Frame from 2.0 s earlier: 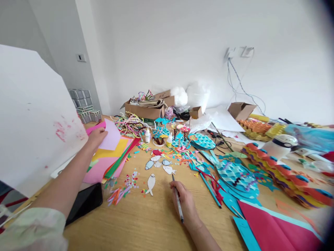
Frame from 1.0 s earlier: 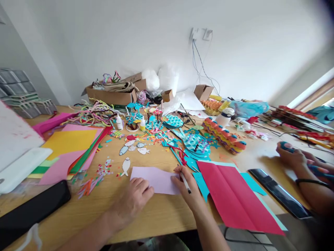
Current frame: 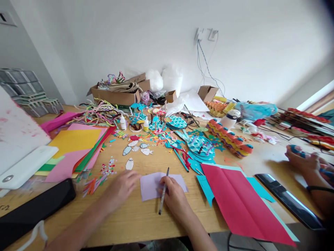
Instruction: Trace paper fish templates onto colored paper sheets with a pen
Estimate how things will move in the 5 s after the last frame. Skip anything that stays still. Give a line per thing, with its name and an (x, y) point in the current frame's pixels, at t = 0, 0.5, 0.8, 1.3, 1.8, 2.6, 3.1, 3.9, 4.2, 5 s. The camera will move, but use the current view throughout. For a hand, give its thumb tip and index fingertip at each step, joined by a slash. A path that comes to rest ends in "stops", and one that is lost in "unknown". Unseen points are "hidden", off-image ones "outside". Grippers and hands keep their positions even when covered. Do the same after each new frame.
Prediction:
pen with black ends: (164, 191) (164, 191) (164, 191) (170, 195) (164, 197) (163, 184) (160, 177) stops
white paper fish template: (129, 165) (129, 165) (127, 168) (147, 179) (152, 187) (152, 184) (151, 182) stops
left hand: (132, 182)/(142, 177) (127, 166)/(131, 161) (127, 162)/(131, 158) (150, 165)/(147, 163) (147, 174)/(149, 171) (139, 196)/(146, 194) (137, 196)/(145, 194) (136, 196)/(146, 193) (134, 197)/(146, 193) (140, 194)/(148, 191)
right hand: (162, 190)/(159, 186) (162, 189)/(160, 185) (162, 189)/(160, 184) (163, 188)/(164, 183) (160, 194)/(161, 192) (164, 180)/(158, 181) (163, 174)/(156, 176) (160, 174)/(155, 173) stops

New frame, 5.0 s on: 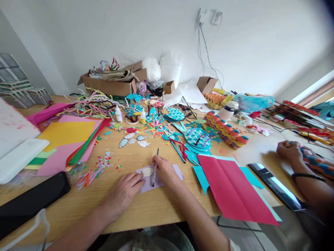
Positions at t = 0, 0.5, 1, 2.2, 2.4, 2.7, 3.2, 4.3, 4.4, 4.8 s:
pen with black ends: (156, 167) (181, 181) (168, 192) (159, 191) (159, 191) (159, 191) (159, 191) (160, 190) (161, 190) (168, 182)
left hand: (138, 185)/(146, 182) (134, 185)/(145, 182) (134, 185)/(145, 182) (131, 188)/(142, 183) (131, 190)/(142, 183) (132, 188)/(142, 184) (134, 187)/(142, 185) (142, 186)/(148, 176) stops
right hand: (158, 165)/(151, 163) (178, 174)/(178, 176) (161, 182)/(157, 177) (153, 184)/(149, 178) (153, 184)/(150, 179) (153, 183)/(150, 179) (154, 183)/(150, 178) (154, 183)/(150, 177) (156, 182)/(152, 176) (161, 172)/(158, 171)

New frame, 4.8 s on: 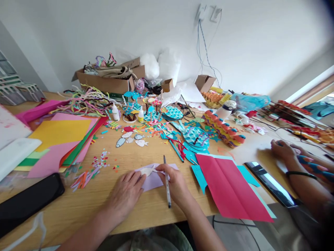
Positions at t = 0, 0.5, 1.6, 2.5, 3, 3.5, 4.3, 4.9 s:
pen with black ends: (167, 182) (154, 177) (154, 177) (159, 176) (153, 177) stops
left hand: (139, 187)/(146, 177) (138, 187)/(144, 178) (136, 182)/(142, 182) (139, 171)/(143, 173) stops
right hand: (160, 172)/(157, 171) (151, 175)/(145, 171) (152, 175)/(146, 172) (149, 177)/(148, 178) (143, 177)/(141, 179) stops

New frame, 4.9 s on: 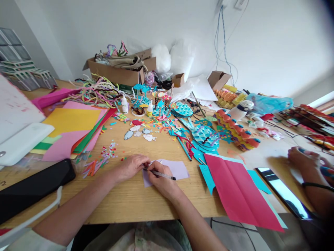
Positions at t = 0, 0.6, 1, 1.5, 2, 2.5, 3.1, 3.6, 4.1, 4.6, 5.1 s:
pen with black ends: (160, 174) (160, 174) (163, 175) (161, 174) (160, 174) (161, 175) (165, 175) (168, 174) (168, 175) (168, 173) (169, 172)
left hand: (143, 166)/(149, 167) (145, 166)/(149, 167) (144, 166)/(149, 167) (143, 165)/(149, 166) (144, 166)/(149, 167) (144, 166)/(149, 167) (147, 167)/(150, 173) (146, 165)/(149, 172) (149, 167)/(151, 173) (148, 167)/(149, 174) (149, 168)/(151, 174)
right hand: (150, 171)/(148, 173) (151, 173)/(149, 174) (154, 174)/(151, 175) (150, 172)/(148, 173) (150, 172)/(148, 174) (151, 173)/(149, 175) (157, 174)/(155, 175) (159, 174)/(158, 176) stops

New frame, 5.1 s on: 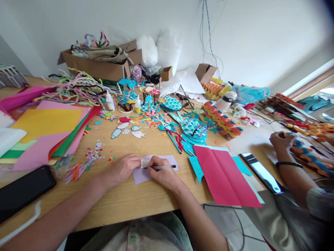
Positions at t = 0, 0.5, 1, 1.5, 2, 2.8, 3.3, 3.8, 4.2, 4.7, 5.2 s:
pen with black ends: (159, 167) (159, 168) (161, 166) (161, 164) (163, 162) (163, 160) (163, 167) (160, 171) stops
right hand: (150, 168)/(150, 171) (150, 169)/(149, 171) (152, 168)/(151, 169) (152, 168)/(151, 169) (155, 167)/(153, 167) (155, 163)/(153, 164) (154, 161)/(150, 159) stops

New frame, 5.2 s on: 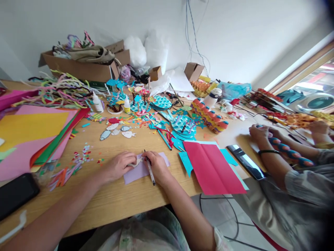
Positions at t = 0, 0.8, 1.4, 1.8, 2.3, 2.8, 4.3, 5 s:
pen with black ends: (149, 167) (149, 168) (158, 162) (155, 163) (154, 163) (154, 164) (155, 158) (155, 160)
right hand: (146, 161)/(141, 158) (145, 160)/(140, 157) (148, 162)/(145, 161) (146, 166)/(142, 166) (145, 166)/(142, 166) (144, 167)/(141, 168) (146, 160)/(144, 162) (146, 162)/(145, 163)

